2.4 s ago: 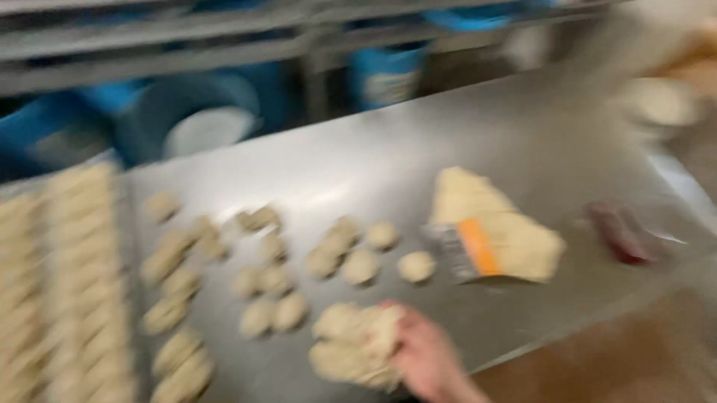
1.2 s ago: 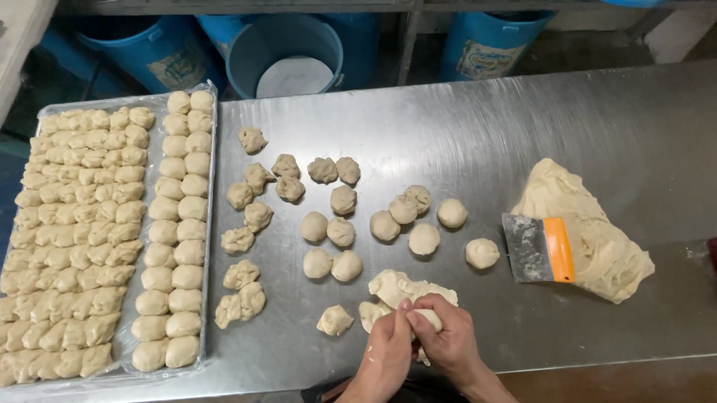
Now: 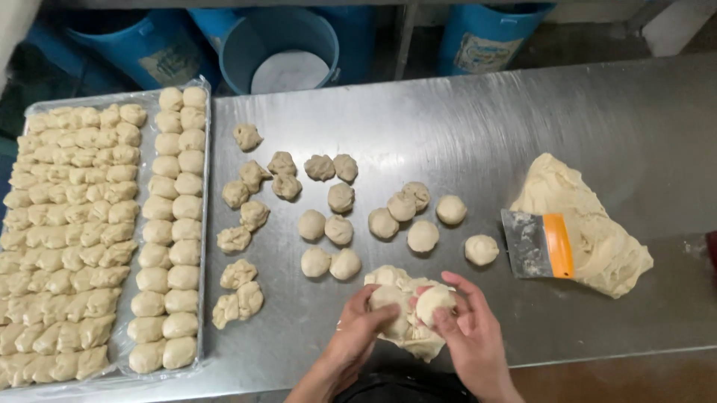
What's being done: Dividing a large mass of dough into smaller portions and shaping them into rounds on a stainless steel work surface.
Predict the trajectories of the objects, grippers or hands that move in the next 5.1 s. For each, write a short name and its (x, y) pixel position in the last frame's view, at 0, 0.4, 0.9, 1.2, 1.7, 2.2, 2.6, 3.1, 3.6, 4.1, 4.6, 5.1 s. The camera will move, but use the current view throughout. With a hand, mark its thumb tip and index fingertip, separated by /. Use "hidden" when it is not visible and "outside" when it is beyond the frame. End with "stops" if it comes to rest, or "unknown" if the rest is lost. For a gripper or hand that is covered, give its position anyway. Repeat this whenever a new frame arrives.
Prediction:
pale dough portion: (435, 305) (389, 299) (397, 299) (414, 302) (414, 314) (407, 307) (416, 321) (409, 314) (404, 311) (397, 325) (389, 321) (395, 321)
left hand: (385, 297)/(394, 295) (386, 298)/(403, 288) (396, 302)/(399, 279) (401, 313)/(407, 284) (397, 323)/(418, 295) (386, 324)/(406, 281) (394, 326)/(420, 294) (395, 324)/(402, 287) (382, 321)/(384, 271) (378, 341)/(388, 299) (356, 293)/(393, 302) (383, 293)/(410, 298)
right hand: (435, 308)/(437, 284) (412, 318)/(406, 283) (423, 313)/(426, 299) (431, 322)/(434, 308) (429, 332)/(427, 311) (432, 326)/(430, 311) (424, 342)/(426, 323) (414, 341)/(418, 316) (402, 336)/(408, 312) (420, 340)/(414, 314) (406, 326)/(401, 299) (408, 331)/(396, 309)

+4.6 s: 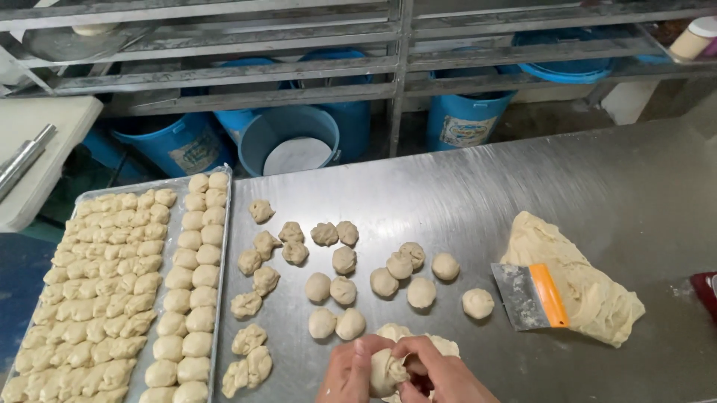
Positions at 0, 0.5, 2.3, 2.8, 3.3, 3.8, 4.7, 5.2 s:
pale dough portion: (388, 371) (393, 375) (493, 338) stops
rough beige dough portion: (325, 234) (325, 234) (325, 234) (334, 268) (344, 306) (377, 324) (352, 326) (363, 321)
ragged medium dough mass: (417, 349) (417, 349) (370, 346) (394, 375) stops
left hand: (356, 342)/(391, 352) (382, 345)/(409, 352) (441, 350)/(423, 324) (335, 242)/(333, 227) (338, 273)/(350, 292) (374, 320)/(387, 317) (361, 335)/(355, 314) (370, 336)/(357, 307)

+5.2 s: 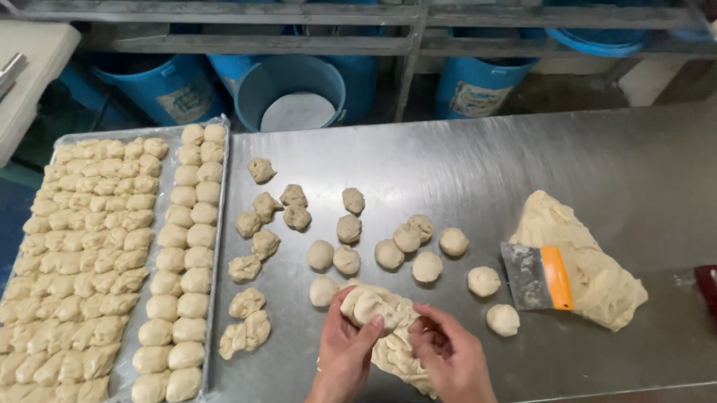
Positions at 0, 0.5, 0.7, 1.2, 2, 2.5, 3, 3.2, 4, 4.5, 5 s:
rough beige dough portion: (372, 308) (385, 318) (375, 313) (403, 338) (392, 322) (383, 333) (378, 322) (377, 324) (352, 356) (335, 364) (279, 301)
left hand: (377, 322)/(363, 291) (392, 339)/(379, 304) (384, 331)/(371, 298) (392, 348)/(402, 316) (376, 342)/(377, 300) (368, 337)/(372, 301) (374, 328)/(375, 305) (364, 332)/(368, 305) (322, 349)/(352, 328) (314, 326)/(353, 344) (307, 295)/(300, 289)
right hand: (414, 343)/(415, 315) (407, 337)/(406, 323) (417, 352)/(415, 307) (423, 361)/(422, 325) (414, 343)/(419, 328) (390, 352)/(394, 318) (390, 343)/(394, 323) (385, 346)/(391, 321) (384, 366)/(379, 333) (369, 379)/(364, 344) (425, 316)/(417, 293)

